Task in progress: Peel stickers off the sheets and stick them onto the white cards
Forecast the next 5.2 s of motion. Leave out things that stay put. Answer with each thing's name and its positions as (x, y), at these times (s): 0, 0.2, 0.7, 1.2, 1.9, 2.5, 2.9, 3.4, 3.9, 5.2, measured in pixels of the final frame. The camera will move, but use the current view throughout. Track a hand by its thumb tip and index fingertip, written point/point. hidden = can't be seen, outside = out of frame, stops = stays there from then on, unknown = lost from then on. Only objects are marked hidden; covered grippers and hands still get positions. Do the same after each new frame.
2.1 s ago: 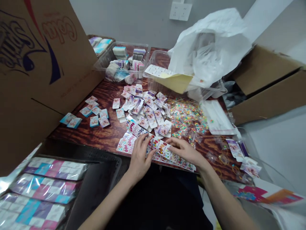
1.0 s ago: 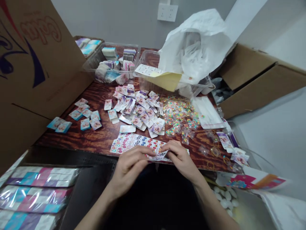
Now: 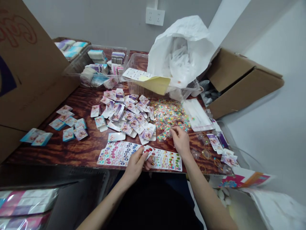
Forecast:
colorful nail sticker strip: (149, 152) (149, 150) (155, 147) (162, 144) (160, 143) (156, 148) hidden hidden hidden hidden
small white and purple card box: hidden hidden (149, 133) (151, 130) (154, 149) (151, 155) (152, 152) (152, 151) (154, 145) (152, 154)
small clear packet of colorful beads: hidden (173, 128) (157, 146) hidden hidden hidden hidden hidden hidden hidden
left hand: (151, 152)/(150, 157) (150, 149)/(149, 153) (155, 151)/(157, 153) (150, 138)/(148, 128) (150, 147)/(154, 145) (148, 149)/(152, 149) (146, 148)/(151, 148) (148, 149)/(152, 147) (150, 148)/(150, 137) (149, 153)/(147, 141)
right hand: (169, 131)/(168, 134) (171, 128)/(172, 129) (156, 152)/(159, 151) (163, 146)/(167, 146) (160, 145)/(165, 145) (157, 149)/(160, 152) (158, 146)/(160, 151) (155, 145)/(157, 150) (157, 142)/(160, 139) (156, 148)/(154, 148)

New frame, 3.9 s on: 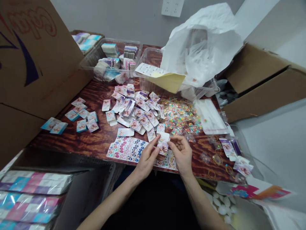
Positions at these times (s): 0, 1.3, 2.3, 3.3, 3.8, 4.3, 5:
colorful nail sticker strip: (143, 152) (143, 152) (147, 154) (157, 179) (163, 171) (162, 155) (158, 149)
small white and purple card box: (163, 144) (159, 153) (101, 104) stops
left hand: (159, 148)/(160, 137) (158, 152)/(156, 140) (134, 146)/(138, 143) (148, 159)/(158, 162) (160, 160)/(161, 169) (163, 157)/(163, 164) (160, 148)/(158, 155)
right hand: (168, 142)/(170, 140) (166, 148)/(163, 148) (154, 153)/(156, 152) (162, 160)/(156, 165) (160, 152)/(159, 155) (162, 154)/(164, 157) (188, 144)/(183, 141)

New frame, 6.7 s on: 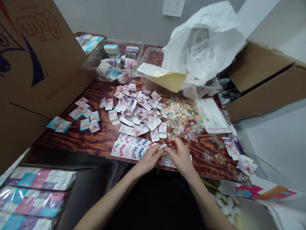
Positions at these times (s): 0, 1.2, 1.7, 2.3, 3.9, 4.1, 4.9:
colorful nail sticker strip: (146, 151) (146, 151) (146, 151) (146, 151) (146, 151) (146, 151) (158, 151)
small white and purple card box: hidden (156, 147) (159, 149) (160, 143) (104, 134) (104, 132) (102, 123)
left hand: (166, 151)/(165, 156) (152, 151)/(155, 141) (155, 152)/(158, 142) (160, 148)/(156, 137) (117, 134)/(108, 125) (113, 135)/(101, 125) (153, 158)/(161, 149)
right hand: (165, 148)/(166, 146) (163, 145)/(167, 147) (166, 147)/(165, 150) (165, 143)/(165, 140) (160, 153)/(160, 152) (157, 155)/(158, 153) (163, 155)/(158, 151)

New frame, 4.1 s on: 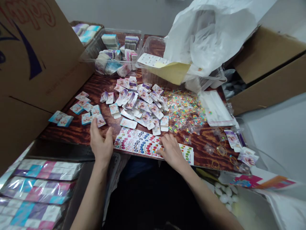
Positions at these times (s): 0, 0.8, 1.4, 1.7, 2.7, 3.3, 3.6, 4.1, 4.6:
colorful nail sticker strip: (153, 146) (162, 141) (165, 155) (165, 150) (158, 141) (163, 141) (160, 146) (165, 138) (165, 141)
small white and purple card box: (106, 125) (104, 117) stops
small white and blue card box: (128, 123) (128, 123) (128, 123) (128, 123) (128, 123) (128, 123) (128, 123) (130, 123) (156, 143)
small clear packet of colorful beads: hidden hidden hidden hidden (174, 131) (164, 140) hidden hidden hidden
left hand: (115, 128)/(103, 119) (155, 150)/(163, 142) (161, 148)/(163, 152) (158, 142)/(162, 148) (160, 143)/(158, 148) (162, 145)/(161, 151) (148, 140)/(151, 137) (132, 128)/(135, 121) (158, 147)/(159, 143)
right hand: (159, 148)/(160, 147) (166, 147)/(161, 143) (167, 145)/(165, 147) (165, 151)/(165, 150) (172, 135)/(173, 134) (166, 141)/(166, 141) (164, 144)/(166, 145) (168, 140)/(169, 139) (167, 141)/(169, 142)

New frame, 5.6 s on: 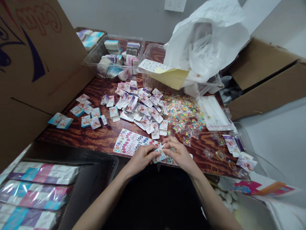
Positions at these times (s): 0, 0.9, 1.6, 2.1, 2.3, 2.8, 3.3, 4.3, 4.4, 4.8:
colorful nail sticker strip: (149, 143) (149, 143) (149, 143) (149, 143) (149, 143) (150, 150) (164, 154) (161, 145) (159, 144) (159, 142)
small white and blue card box: (159, 153) (160, 148) (160, 151) (135, 138) (112, 124) (115, 126) stops
small clear packet of colorful beads: hidden hidden hidden hidden hidden hidden hidden (171, 132) (171, 132) (167, 139)
left hand: (160, 152)/(162, 153) (160, 148)/(159, 142) (159, 149)/(157, 138) (134, 136)/(134, 130) (110, 124)/(102, 114) (134, 138)/(137, 132) (155, 156)/(165, 148) (161, 145)/(161, 150) (160, 143)/(159, 149) (160, 141)/(157, 149)
right hand: (163, 149)/(163, 153) (165, 144)/(164, 137) (166, 146)/(165, 148) (161, 148)/(158, 147) (155, 154)/(157, 150) (157, 147)/(159, 147) (168, 150)/(162, 146) (171, 137)/(169, 142) (173, 134)/(172, 137) (169, 140)/(170, 142)

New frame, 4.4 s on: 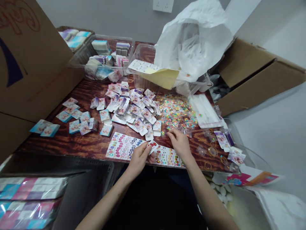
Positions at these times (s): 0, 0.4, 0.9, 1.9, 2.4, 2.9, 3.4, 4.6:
colorful nail sticker strip: (152, 146) (152, 145) (156, 146) (161, 145) (158, 148) hidden hidden hidden
small clear packet of colorful beads: (165, 133) (160, 140) (158, 146) (162, 144) (158, 149) (159, 149) hidden hidden
left hand: (154, 145)/(154, 151) (154, 143)/(151, 150) (156, 147)/(153, 156) (156, 150)/(155, 148) (155, 151)/(157, 150) (155, 150)/(155, 153) (156, 144)/(152, 136) (152, 147)/(152, 140)
right hand: (166, 134)/(166, 137) (163, 140)/(164, 143) (155, 151)/(158, 147) (162, 144)/(165, 146) (159, 148)/(159, 150) (158, 148)/(160, 150) (161, 139)/(161, 136) (159, 144)/(156, 145)

